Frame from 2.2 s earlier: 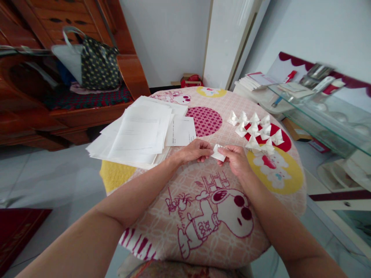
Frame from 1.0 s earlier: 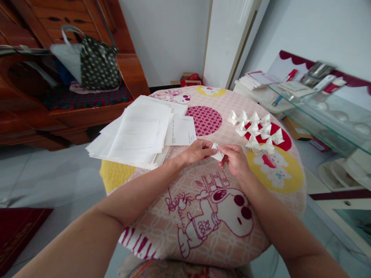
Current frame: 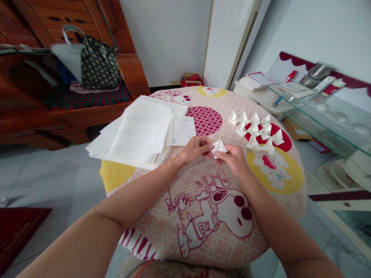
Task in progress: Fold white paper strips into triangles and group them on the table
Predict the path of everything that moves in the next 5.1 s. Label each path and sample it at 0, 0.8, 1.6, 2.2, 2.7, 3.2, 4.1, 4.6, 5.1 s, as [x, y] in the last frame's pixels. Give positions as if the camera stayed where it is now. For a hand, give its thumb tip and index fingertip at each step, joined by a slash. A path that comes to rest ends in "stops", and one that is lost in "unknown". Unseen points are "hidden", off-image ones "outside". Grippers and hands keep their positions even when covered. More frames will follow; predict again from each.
small folded white paper boat: [219, 148] [215, 150] [212, 160] stops
left hand: [217, 148]/[213, 148] [212, 148]/[210, 149] [205, 161]/[205, 164] [205, 157]/[205, 160] [205, 157]/[203, 159] [206, 157]/[204, 158] [204, 157]/[204, 157] stops
right hand: [214, 152]/[214, 154] [215, 155]/[221, 159] [214, 164]/[215, 169] [217, 161]/[218, 166] [216, 160]/[218, 165] [216, 160]/[217, 163] [214, 161]/[217, 161] [219, 160]/[218, 161] [214, 161]/[215, 161]

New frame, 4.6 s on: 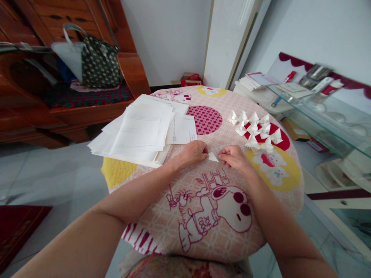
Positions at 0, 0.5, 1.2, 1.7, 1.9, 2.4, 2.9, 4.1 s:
left hand: [205, 155]/[205, 155] [205, 155]/[206, 156] [211, 156]/[208, 157] [211, 159]/[208, 161] [210, 161]/[206, 163] [211, 164]/[207, 163] [209, 161]/[206, 161] [211, 158]/[207, 159]

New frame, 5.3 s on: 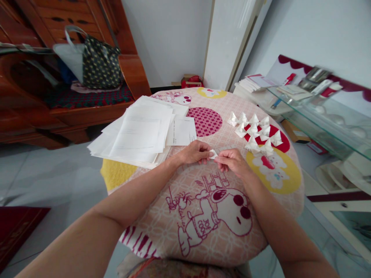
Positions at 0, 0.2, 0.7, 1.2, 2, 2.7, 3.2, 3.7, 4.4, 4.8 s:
left hand: [214, 155]/[209, 159] [213, 155]/[207, 159] [213, 154]/[208, 160] [213, 156]/[208, 162] [214, 157]/[210, 159] [208, 153]/[209, 155] [208, 151]/[213, 151] [210, 156]/[211, 157] [209, 159]/[212, 155] [209, 159]/[210, 157]
right hand: [214, 158]/[219, 167] [212, 159]/[218, 168] [212, 160]/[218, 168] [214, 160]/[217, 165] [217, 157]/[219, 163] [219, 154]/[219, 157] [222, 153]/[221, 156] [218, 156]/[219, 156] [215, 162]/[219, 162] [216, 161]/[217, 160]

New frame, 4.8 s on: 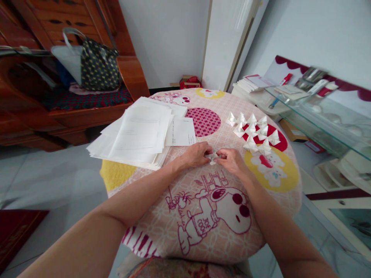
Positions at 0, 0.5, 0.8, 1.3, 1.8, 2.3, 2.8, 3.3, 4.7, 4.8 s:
left hand: [208, 158]/[209, 157] [212, 156]/[214, 155] [210, 154]/[212, 155] [208, 153]/[210, 154] [206, 152]/[207, 150] [204, 151]/[207, 153] [203, 153]/[206, 154] [203, 152]/[210, 152] [207, 156]/[208, 159] [207, 156]/[208, 159]
right hand: [215, 161]/[216, 160] [216, 160]/[219, 162] [216, 159]/[217, 160] [216, 156]/[216, 159] [216, 157]/[214, 160] [215, 156]/[214, 161] [215, 157]/[213, 160] [216, 157]/[214, 160] [224, 157]/[213, 159] [224, 158]/[213, 161]

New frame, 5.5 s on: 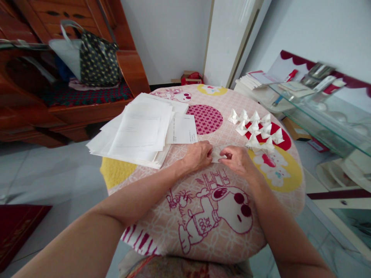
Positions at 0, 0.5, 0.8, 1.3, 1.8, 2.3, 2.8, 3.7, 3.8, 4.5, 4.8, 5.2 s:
small folded white paper boat: [216, 156] [216, 155] [218, 151] [285, 128] [285, 144] [285, 150] stops
small white printed paper sheet: [182, 129] [182, 129] [182, 129] [182, 129] [182, 129] [182, 129] [182, 129] [206, 140] [208, 140] [216, 151] [213, 150] [212, 150]
left hand: [207, 155]/[209, 157] [207, 154]/[208, 156] [209, 146]/[212, 144] [204, 143]/[210, 140] [204, 143]/[210, 141] [205, 144]/[210, 142] [204, 152]/[211, 150] [208, 152]/[208, 154] [207, 151]/[207, 153] [203, 151]/[198, 154] [200, 149]/[197, 156] [199, 150]/[197, 156]
right hand: [220, 159]/[220, 158] [220, 159]/[219, 157] [227, 154]/[225, 157] [282, 140]/[276, 140] [291, 154]/[286, 150] [292, 159]/[285, 156] [251, 141]/[247, 144] [221, 153]/[218, 154] [222, 153]/[222, 156] [228, 154]/[231, 159] [225, 150]/[228, 157] [226, 149]/[227, 155]

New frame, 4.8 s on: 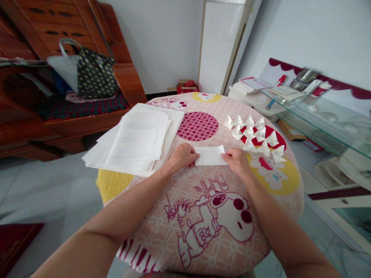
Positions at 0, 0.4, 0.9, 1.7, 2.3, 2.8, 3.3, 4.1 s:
left hand: [197, 156]/[194, 163] [197, 156]/[194, 163] [197, 156]/[194, 161] [197, 155]/[194, 161] [196, 154]/[192, 157] [200, 156]/[211, 158] [207, 162]/[214, 160] [206, 163]/[214, 158]
right hand: [222, 155]/[226, 162] [223, 154]/[225, 160] [223, 154]/[225, 159] [222, 153]/[225, 159] [222, 153]/[225, 159] [222, 153]/[225, 157] [219, 154]/[217, 155] [221, 164]/[219, 165]

